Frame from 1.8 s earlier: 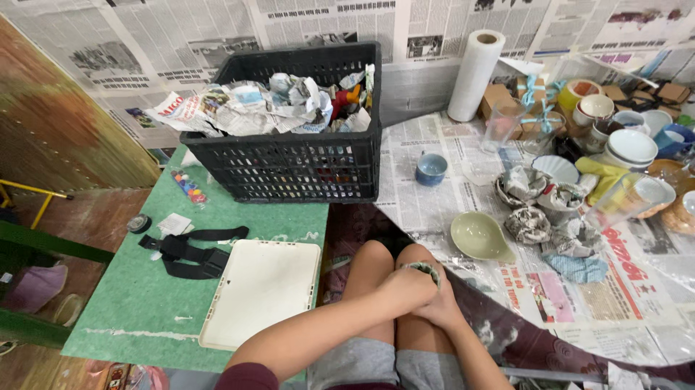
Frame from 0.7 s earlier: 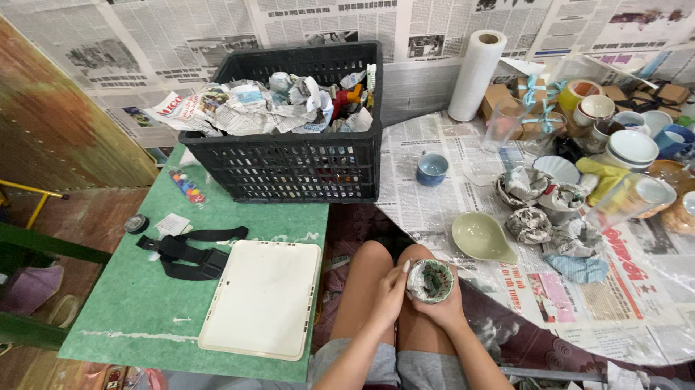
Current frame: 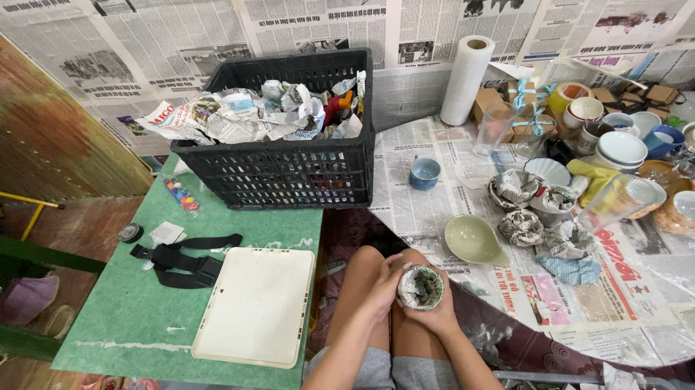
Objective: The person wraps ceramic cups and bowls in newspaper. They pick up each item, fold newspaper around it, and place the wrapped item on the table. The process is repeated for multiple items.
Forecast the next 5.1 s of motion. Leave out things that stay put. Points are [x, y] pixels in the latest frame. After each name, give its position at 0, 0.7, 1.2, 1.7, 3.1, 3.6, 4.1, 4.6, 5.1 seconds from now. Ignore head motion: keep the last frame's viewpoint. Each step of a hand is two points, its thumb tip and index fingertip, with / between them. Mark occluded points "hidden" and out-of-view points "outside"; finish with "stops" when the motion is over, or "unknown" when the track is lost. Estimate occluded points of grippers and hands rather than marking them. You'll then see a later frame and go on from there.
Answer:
left hand: [406, 263]/[403, 252] [406, 273]/[414, 270] [405, 269]/[400, 260] [405, 279]/[412, 261] [395, 274]/[409, 260] [412, 283]/[402, 291] [418, 278]/[399, 265] [421, 312]/[419, 301] [446, 305]/[423, 296]

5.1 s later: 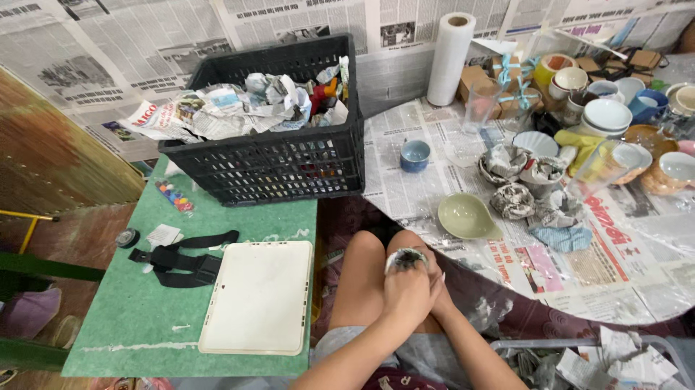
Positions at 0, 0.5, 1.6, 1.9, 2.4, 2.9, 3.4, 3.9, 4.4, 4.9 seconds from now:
green patterned cup wrapped in newspaper: [407, 262] [412, 258] [421, 278] [433, 268] [469, 243] [532, 217] [600, 232] [626, 202] stops
olive green bowl with spout: [465, 217] [465, 217] [465, 217] [465, 217] [465, 217] [465, 217] [465, 217] [465, 217] [459, 224] [452, 196]
left hand: [444, 280]/[421, 274] [439, 288]/[422, 269] [394, 248]/[406, 234] [399, 247]/[412, 235] [436, 223]/[456, 222] [497, 205]/[512, 206] [571, 232]/[562, 206] [504, 227]/[505, 216] [439, 220]/[430, 215] [436, 201]/[437, 206]
right hand: [407, 276]/[414, 249] [405, 270]/[417, 241] [398, 300]/[417, 251] [415, 292]/[437, 244] [452, 268]/[461, 222] [498, 245]/[555, 215] [590, 236]/[604, 233] [595, 200]/[651, 199] [611, 214]/[650, 199] [689, 182]/outside

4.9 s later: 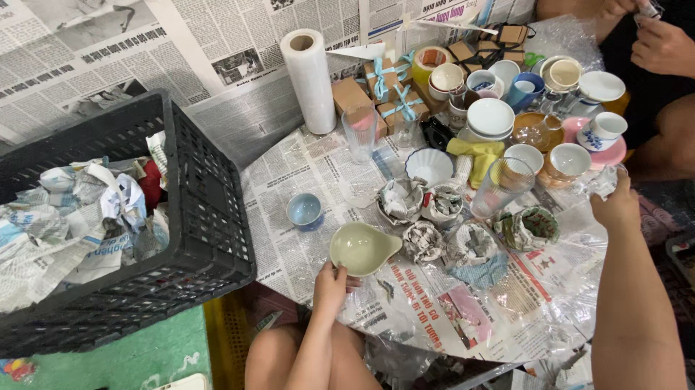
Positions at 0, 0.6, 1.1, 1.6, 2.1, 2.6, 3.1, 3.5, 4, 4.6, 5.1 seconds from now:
olive green bowl with spout: [359, 249] [365, 238] [350, 243] [345, 216] [349, 195] stops
small clear glass: [603, 182] [596, 294] [400, 271] [392, 264] [387, 254] [390, 282] stops
newspaper sheet with blue stripe: hidden hidden hidden hidden outside outside outside outside outside [369, 379] [359, 364]
left hand: [343, 264]/[346, 267] [350, 246]/[354, 248] [341, 251]/[345, 249] [349, 226]/[351, 219] [357, 206]/[362, 204] [380, 298]/[366, 282] [468, 376]/[469, 367] [457, 372]/[458, 366] outside/[463, 380] [344, 378]/[360, 360] [320, 370]/[340, 357]
right hand: [582, 185]/[620, 152] [591, 294]/[599, 296] [391, 276]/[404, 254] [383, 272]/[397, 249] [377, 261]/[390, 238] [393, 294]/[415, 272] [557, 385]/outside [561, 389]/outside [503, 379]/[496, 368] [389, 367]/[402, 353] [375, 383]/[377, 359]

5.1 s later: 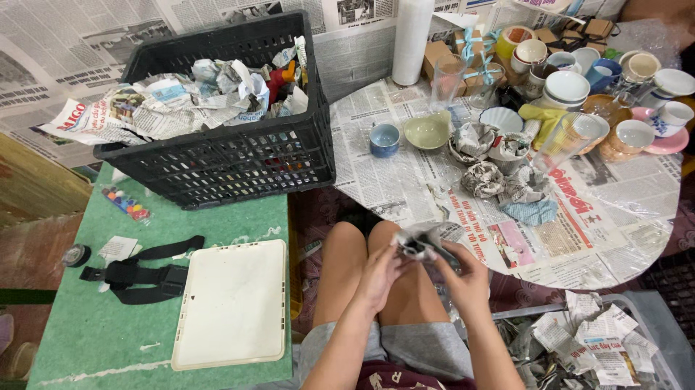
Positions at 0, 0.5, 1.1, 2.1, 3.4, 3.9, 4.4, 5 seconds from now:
newspaper sheet with blue stripe: [426, 243] [404, 260] [397, 267] [406, 263] [388, 254] [384, 242] [371, 258] [379, 260]
left hand: [392, 242]/[407, 241] [355, 233]/[374, 227] [372, 238]/[382, 236] [369, 246]/[367, 246] [384, 257]/[380, 251] [327, 238]/[329, 237] [384, 253]/[383, 225] [415, 263]/[406, 232]
right hand: [435, 259]/[438, 246] [438, 291]/[434, 269] [417, 262]/[418, 253] [440, 251]/[446, 236] [397, 232]/[397, 222] [444, 213]/[434, 218] [416, 217]/[411, 220] [434, 187]/[468, 169]

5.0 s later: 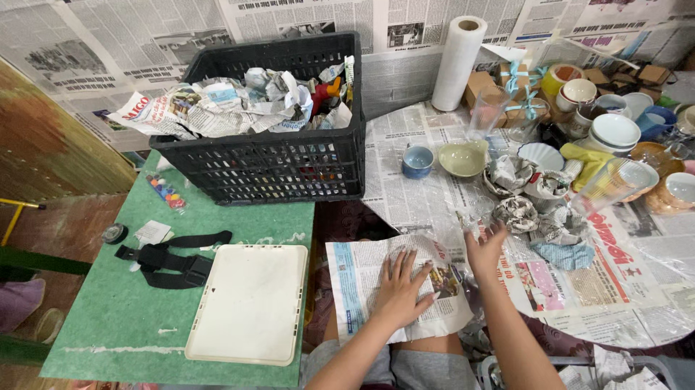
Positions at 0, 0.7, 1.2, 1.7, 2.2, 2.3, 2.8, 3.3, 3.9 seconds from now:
small clear glass: [481, 230] [506, 219] [414, 271] [398, 272] [384, 267] [378, 270] [382, 278] [388, 285] hidden
newspaper sheet with blue stripe: [397, 288] [392, 285] [387, 284] [381, 291] [382, 279] stops
left hand: [434, 297]/[429, 264] [433, 291]/[424, 257] [415, 287]/[410, 251] [371, 272]/[357, 248] [343, 279]/[337, 278] [342, 280]/[337, 278] [341, 280]/[342, 280] [362, 298]/[368, 272] [369, 283]/[371, 256]
right hand: [463, 222]/[502, 208] [489, 210]/[504, 203] [418, 260]/[415, 254] [401, 269]/[401, 253] [379, 273]/[385, 255] [376, 276]/[380, 260] [378, 287]/[379, 271] [395, 293]/[389, 272] [391, 325]/[392, 306]

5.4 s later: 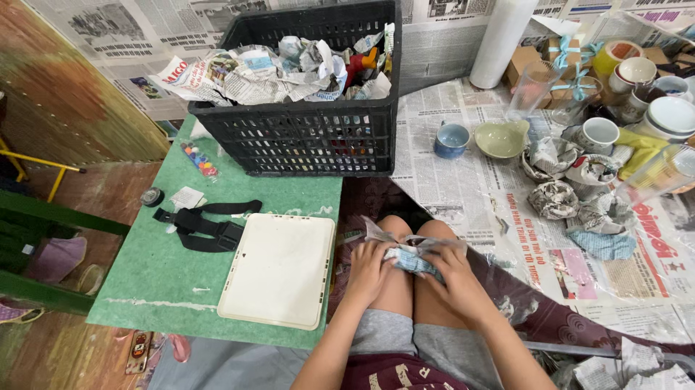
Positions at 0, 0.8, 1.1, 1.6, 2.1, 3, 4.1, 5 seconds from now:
newspaper sheet with blue stripe: [410, 256] [420, 243] [418, 240] [418, 235] [412, 235] [445, 255] [454, 257] [447, 252]
left hand: [396, 260]/[392, 244] [404, 242]/[405, 229] [408, 242]/[406, 226] [412, 230]/[412, 222] [406, 245]/[410, 222] [448, 254]/[454, 240] [431, 253]/[419, 234] [463, 254]/[454, 242]
right hand: [425, 276]/[425, 256] [426, 266]/[430, 241] [429, 258]/[431, 237] [423, 253]/[434, 230] [413, 250]/[423, 211] [426, 263]/[435, 232] [433, 253]/[435, 245] [437, 260]/[436, 245]

